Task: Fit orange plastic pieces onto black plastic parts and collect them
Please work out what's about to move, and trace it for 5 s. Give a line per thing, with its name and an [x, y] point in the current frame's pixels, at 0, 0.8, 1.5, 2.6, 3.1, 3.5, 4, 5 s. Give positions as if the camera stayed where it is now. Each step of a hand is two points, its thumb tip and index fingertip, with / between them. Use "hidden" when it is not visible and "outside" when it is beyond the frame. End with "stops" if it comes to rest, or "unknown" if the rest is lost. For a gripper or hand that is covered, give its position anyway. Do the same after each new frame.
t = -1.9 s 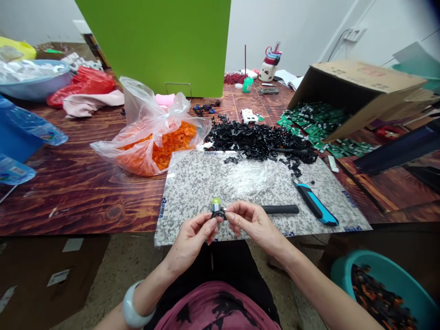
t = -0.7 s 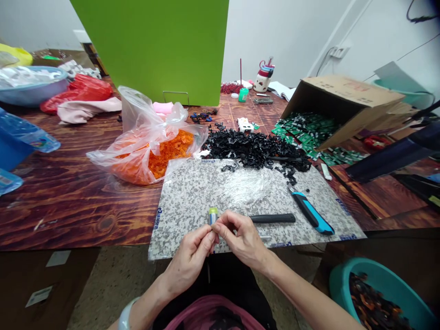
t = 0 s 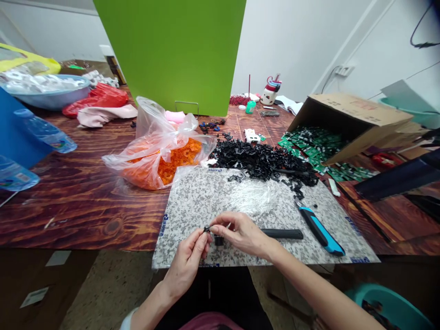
black plastic part: [208, 229] [197, 226] [200, 224] [206, 222] [207, 221] [205, 221] [206, 222] [205, 225]
orange plastic piece: hidden hidden [214, 213] [219, 216] [220, 212] [220, 211] [209, 225] [207, 227]
left hand: [208, 234]/[212, 245] [191, 230]/[200, 241] [188, 223]/[203, 233] [194, 222]/[212, 232] [199, 221]/[213, 231] [197, 221]/[211, 231] [207, 230]/[213, 240] [206, 234]/[213, 244]
right hand: [212, 226]/[212, 232] [192, 160]/[195, 158] [218, 213]/[212, 210] [225, 215]/[222, 210] [226, 216]/[224, 211] [227, 213]/[225, 209] [215, 226]/[211, 226] [216, 227]/[212, 226]

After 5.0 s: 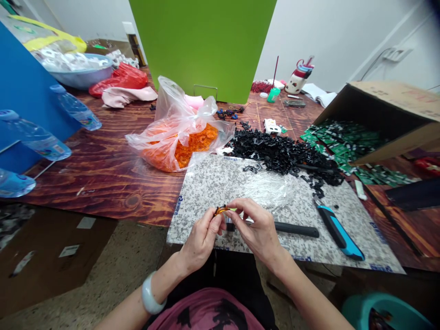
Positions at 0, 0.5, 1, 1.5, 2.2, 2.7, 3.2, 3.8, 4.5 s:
black plastic part: [220, 209] [220, 211] [220, 213] [222, 219] [225, 228] [224, 228] [225, 231] [214, 237] [204, 249]
orange plastic piece: [222, 211] [222, 212] [222, 215] [223, 222] [226, 230] [224, 231] [226, 234] [217, 239] [205, 247]
small mallet with black grip: [274, 226] [274, 226] [274, 226] [274, 226] [274, 226] [274, 226] [274, 226] [271, 227] [256, 242]
left hand: [221, 217]/[226, 228] [220, 219]/[225, 230] [219, 221]/[222, 232] [221, 228]/[223, 240] [222, 234]/[224, 246] [222, 234]/[221, 247] [223, 237]/[221, 251] [213, 245]/[214, 253] [201, 252]/[203, 263]
right hand: [231, 212]/[227, 210] [231, 215]/[229, 213] [229, 218]/[228, 216] [228, 223]/[224, 225] [230, 231]/[227, 233] [229, 235]/[225, 234] [228, 236]/[227, 238] [240, 229]/[235, 221] [253, 246]/[242, 239]

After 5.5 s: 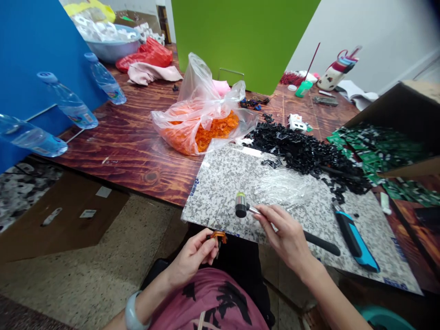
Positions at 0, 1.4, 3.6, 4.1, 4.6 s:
black plastic part: [218, 237] [249, 246] hidden hidden hidden
orange plastic piece: [220, 236] [248, 250] hidden hidden hidden
small mallet with black grip: [285, 226] [289, 217] stops
black plastic part: hidden hidden hidden [331, 172] [302, 180]
left hand: [216, 239]/[216, 248] [244, 249]/[251, 245] unknown
right hand: [259, 217]/[253, 209] [262, 263]/[262, 254] [319, 159]/[321, 155] [342, 164]/[336, 163] [309, 184]/[310, 188]

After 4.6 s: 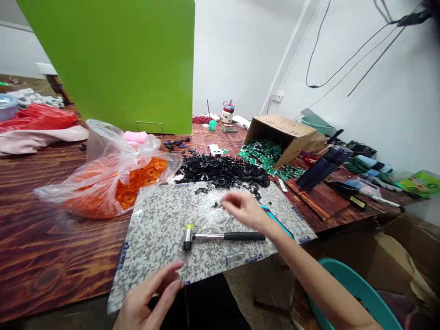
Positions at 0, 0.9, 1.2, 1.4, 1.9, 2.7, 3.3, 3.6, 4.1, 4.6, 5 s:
black plastic part: [217, 204] [174, 269] [166, 264] [168, 259] [165, 250] [168, 255] [171, 258] [172, 259] [174, 260] [174, 256] [175, 257]
small black plastic insert: hidden hidden hidden hidden [170, 251] [168, 262] [173, 263] [175, 264] [177, 264] [174, 268] [176, 265]
left hand: [178, 286]/[183, 266] [166, 268]/[176, 272] [159, 264]/[170, 264] [161, 258]/[175, 262] [160, 256]/[172, 248] [166, 261]/[181, 255] [173, 264]/[184, 276] [176, 265]/[186, 277] [178, 265]/[189, 270] [173, 259]/[184, 263] [175, 260]/[184, 271]
right hand: [222, 206]/[223, 209] [203, 181]/[203, 176] [201, 184]/[200, 179] [201, 184]/[201, 180] [177, 248]/[169, 248] [174, 267]/[164, 270] [176, 269]/[170, 274] [178, 269]/[173, 273] [180, 268]/[177, 272] [180, 274]/[178, 271] [182, 269]/[178, 274]

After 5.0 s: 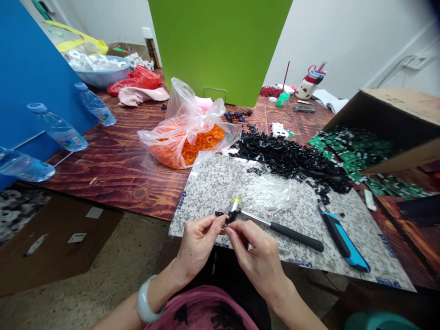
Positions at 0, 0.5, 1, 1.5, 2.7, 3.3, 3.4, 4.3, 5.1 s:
black plastic part: [225, 217] [225, 218] [223, 219] [220, 225] [222, 234] [221, 226] [221, 225] [221, 226] [225, 221]
left hand: [226, 220]/[229, 232] [224, 222]/[230, 233] [220, 223]/[221, 237] [218, 227]/[213, 243] [224, 241]/[216, 256] [227, 228]/[220, 238] [227, 228]/[220, 238] [223, 223]/[226, 232] [226, 225]/[223, 224]
right hand: [231, 230]/[226, 233] [231, 232]/[225, 238] [228, 229]/[233, 235] [224, 235]/[228, 238] [232, 244]/[232, 248] [228, 233]/[228, 230] [228, 234]/[228, 229] [230, 232]/[226, 231] [223, 233]/[224, 234]

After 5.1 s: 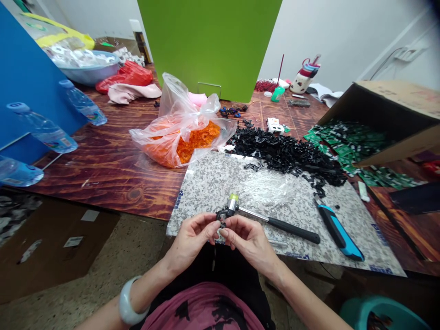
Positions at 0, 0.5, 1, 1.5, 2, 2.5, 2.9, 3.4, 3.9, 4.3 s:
black plastic part: [223, 219] [221, 221] [221, 231] [212, 213] [201, 200] [197, 196] [198, 203] [195, 211] stops
small clump of orange plastic pieces: hidden hidden hidden hidden hidden [214, 129] [209, 130] [214, 166] [209, 168] [207, 169]
left hand: [223, 223]/[221, 222] [220, 226]/[224, 235] [215, 237]/[219, 253] [205, 213]/[209, 225] [195, 202]/[203, 210] [192, 198]/[198, 204] [192, 206]/[200, 212] [191, 214]/[198, 220] stops
right hand: [221, 231]/[222, 232] [224, 224]/[222, 225] [222, 236]/[225, 241] [208, 199]/[212, 204] [205, 137]/[206, 134] [214, 132]/[214, 132] [206, 135]/[210, 137] [222, 158]/[225, 163] [213, 164]/[216, 167] [209, 168]/[209, 167]

